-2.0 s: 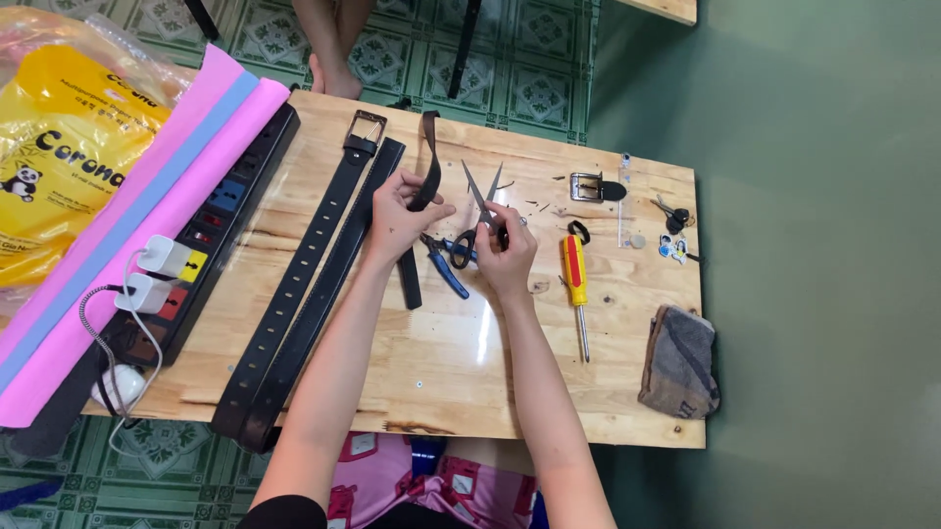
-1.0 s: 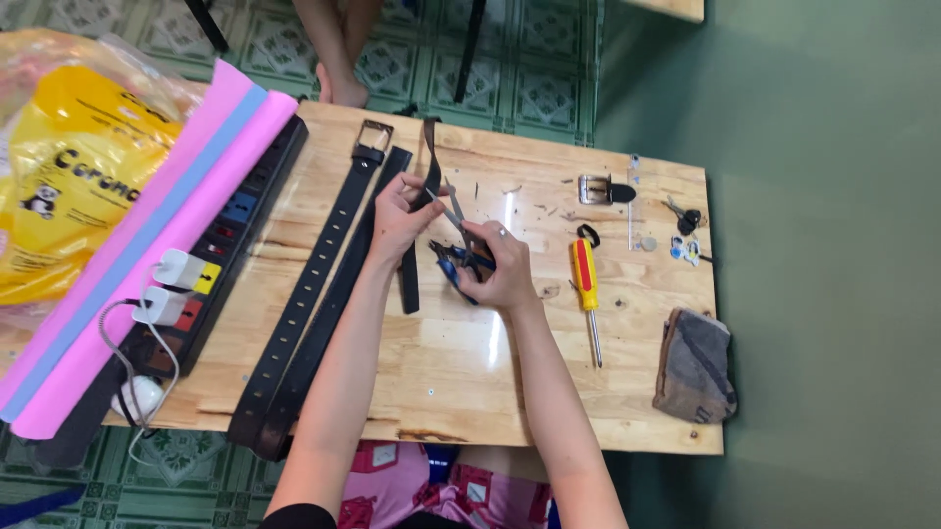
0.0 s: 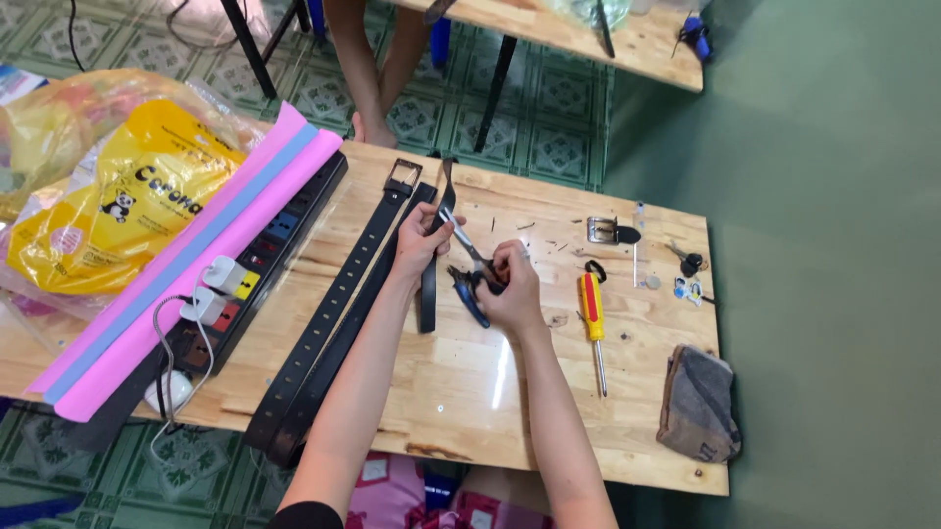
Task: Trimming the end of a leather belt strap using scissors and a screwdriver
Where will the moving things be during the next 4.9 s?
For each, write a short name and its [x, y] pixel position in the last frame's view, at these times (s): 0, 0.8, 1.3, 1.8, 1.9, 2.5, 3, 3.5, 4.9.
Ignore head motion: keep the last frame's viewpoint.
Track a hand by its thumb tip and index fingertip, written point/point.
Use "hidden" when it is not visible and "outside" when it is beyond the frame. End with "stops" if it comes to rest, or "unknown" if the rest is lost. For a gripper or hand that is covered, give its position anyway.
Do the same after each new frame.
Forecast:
black-handled scissors: [472, 251] [487, 239] [485, 240] [486, 240] [496, 238] [482, 242] stops
left hand: [455, 221]/[443, 215] [456, 228]/[455, 209] [456, 229]/[456, 209] [456, 226]/[457, 210] [453, 220]/[453, 205] [444, 217]/[443, 196] stops
right hand: [481, 281]/[496, 267] [494, 268]/[511, 262] stops

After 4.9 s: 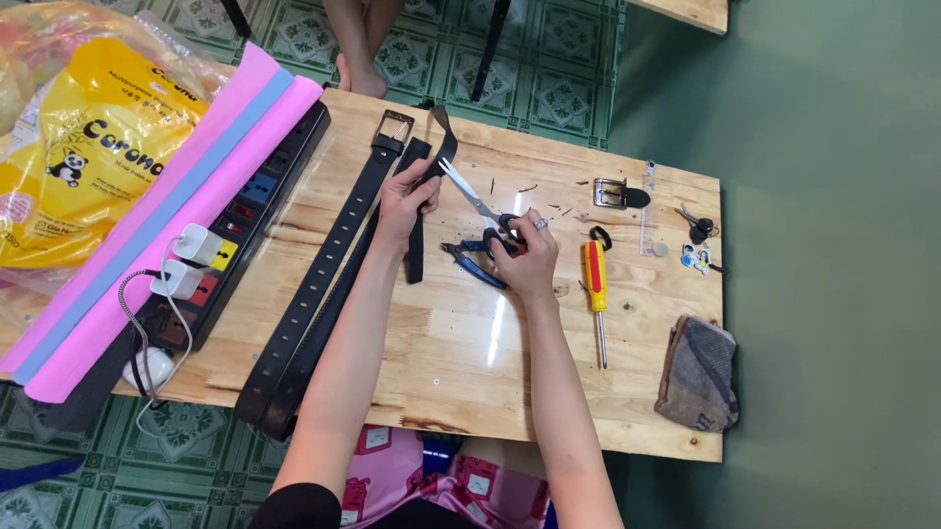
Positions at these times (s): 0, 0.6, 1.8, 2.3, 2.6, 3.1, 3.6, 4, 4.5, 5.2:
black-handled scissors: [481, 206] [513, 202] [482, 207] stops
right hand: [490, 234]/[502, 230] [512, 228]/[522, 228] [493, 238]/[508, 233] stops

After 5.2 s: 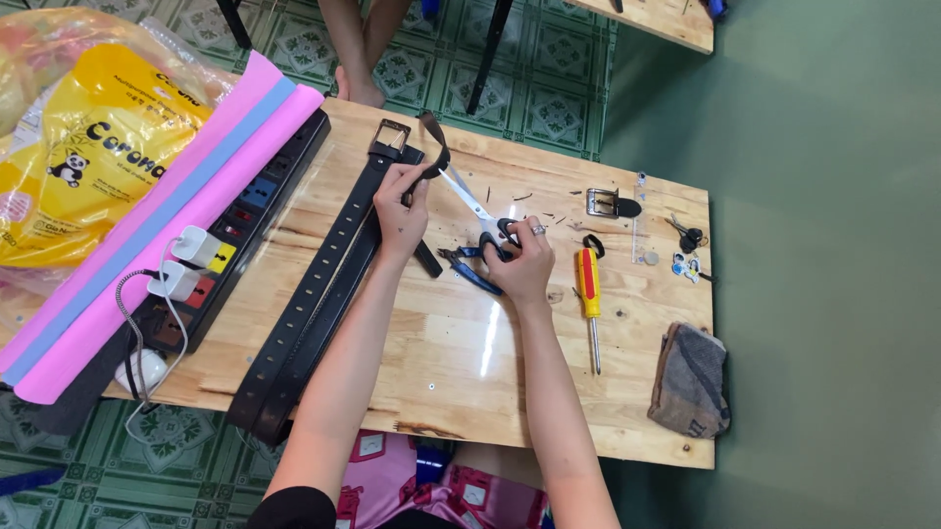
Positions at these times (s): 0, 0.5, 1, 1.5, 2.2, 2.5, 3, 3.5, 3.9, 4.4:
black leather strap without buckle: [438, 165] [438, 166] [438, 166] [434, 172] [438, 173] [430, 172] [432, 172] [451, 183] stops
left hand: [422, 179]/[432, 165] [423, 179]/[434, 164] [424, 177]/[432, 164] [434, 179]/[430, 175] [436, 182]/[436, 180] [429, 180]/[427, 175] [429, 180]/[427, 173] [449, 187]/[449, 183] stops
right hand: [487, 243]/[504, 238] [483, 245]/[506, 236] [485, 246]/[507, 236] [487, 248]/[505, 235] [485, 249]/[506, 236] [475, 252]/[499, 229] [471, 245]/[504, 223] [479, 234]/[527, 236] [497, 226]/[529, 239] [500, 227]/[536, 213]

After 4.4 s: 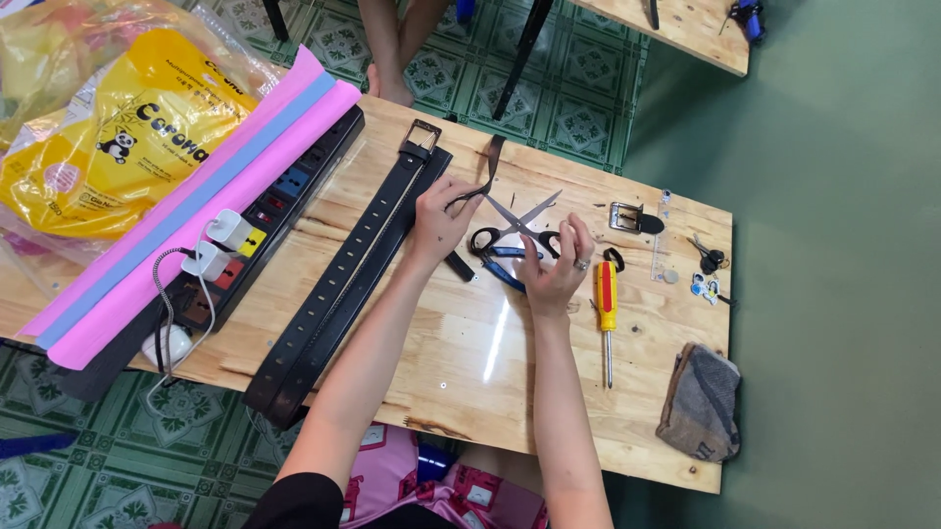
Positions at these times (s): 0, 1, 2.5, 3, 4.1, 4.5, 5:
black-handled scissors: [519, 223] [507, 224] [480, 208] [473, 202] [487, 214] [495, 211] [497, 207]
black leather strap without buckle: [484, 188] [478, 182] [455, 167] [448, 163] [459, 171] stops
left hand: [480, 194]/[484, 186] [472, 186]/[478, 180] [446, 173]/[450, 164] [438, 170]/[442, 161] [452, 174]/[457, 170] stops
right hand: [524, 233]/[562, 222] [515, 234]/[529, 236] [493, 251]/[503, 238] [479, 258]/[492, 242] [518, 240]/[518, 250] [546, 234]/[550, 221] [533, 234]/[552, 216]

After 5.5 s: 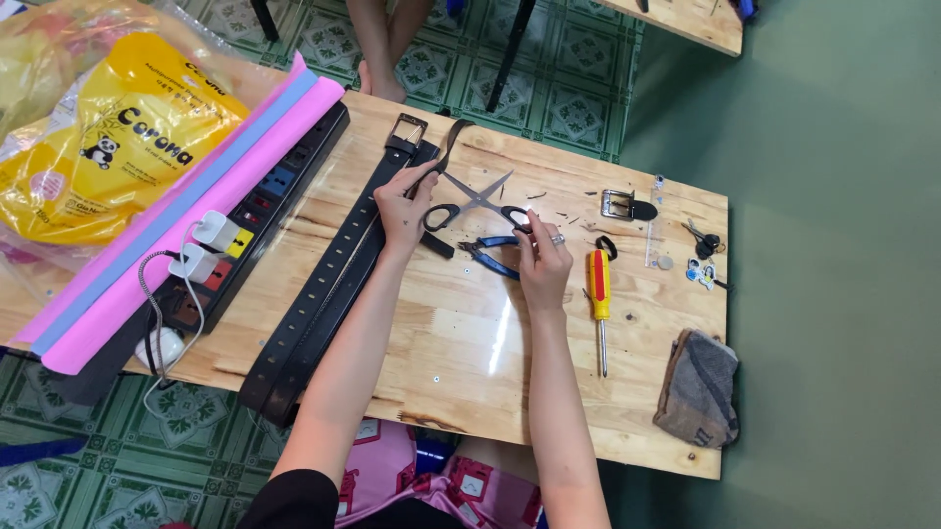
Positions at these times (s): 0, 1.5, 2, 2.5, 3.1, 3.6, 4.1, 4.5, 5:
black-handled scissors: [479, 198] [466, 196] [467, 199] [472, 209] [482, 208] [466, 206] [448, 205] [454, 202] [469, 204]
black leather strap without buckle: [441, 165] [434, 159] [432, 157] [439, 163] [450, 166] [434, 159] [424, 154] [428, 156] [433, 159]
left hand: [435, 171]/[435, 161] [420, 166]/[424, 157] [419, 163]/[425, 155] [428, 171]/[433, 163] [439, 173]/[439, 160] [421, 164]/[422, 153] [409, 161]/[408, 153] [416, 167]/[416, 156] [425, 165]/[425, 156]
right hand: [518, 229]/[530, 212] [479, 244]/[499, 221] [480, 242]/[499, 225] [515, 234]/[504, 238] [527, 229]/[521, 218] [504, 237]/[498, 222] [471, 241]/[478, 218] [477, 242]/[475, 231] [500, 233]/[493, 218]

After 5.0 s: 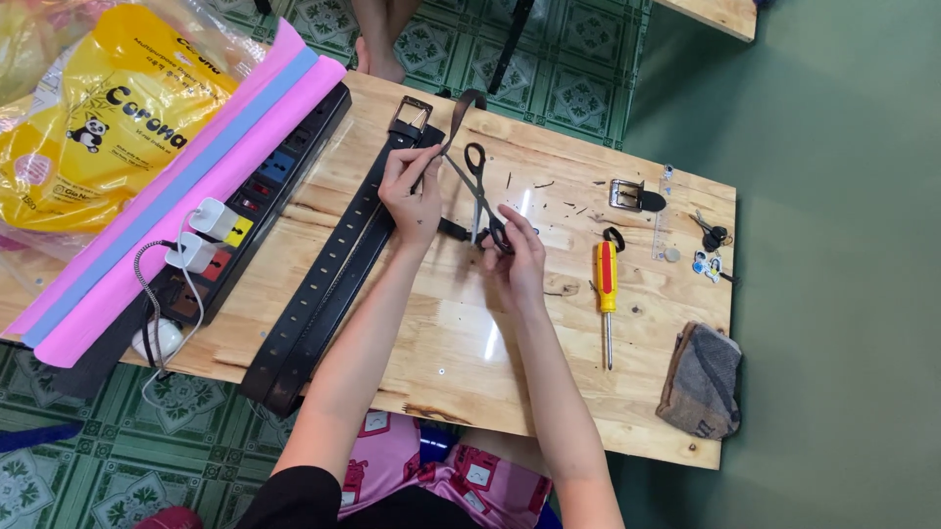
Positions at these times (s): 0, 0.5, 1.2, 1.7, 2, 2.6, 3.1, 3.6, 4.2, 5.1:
black-handled scissors: [479, 194] [487, 198] [519, 197] [545, 193] [540, 200] stops
black leather strap without buckle: [444, 147] [445, 145] [450, 145] [457, 147] [475, 161] [498, 187] [514, 207] [513, 209] [516, 217] [509, 214]
left hand: [435, 153]/[436, 143] [435, 151]/[435, 144] [435, 151]/[436, 143] [444, 157]/[441, 140] [466, 169]/[467, 155] [487, 198]/[487, 185] [501, 226]/[505, 210] [502, 227]/[506, 209] [503, 233]/[506, 220] [501, 229]/[508, 211]
right hand: [510, 224]/[504, 208] [497, 231]/[497, 209] [556, 222]/[550, 202] [581, 220]/[571, 206] [570, 218]/[566, 211] [558, 216]/[555, 210] [517, 218]/[517, 209] [514, 218]/[517, 216] [527, 213]/[529, 209] [513, 221]/[514, 213]

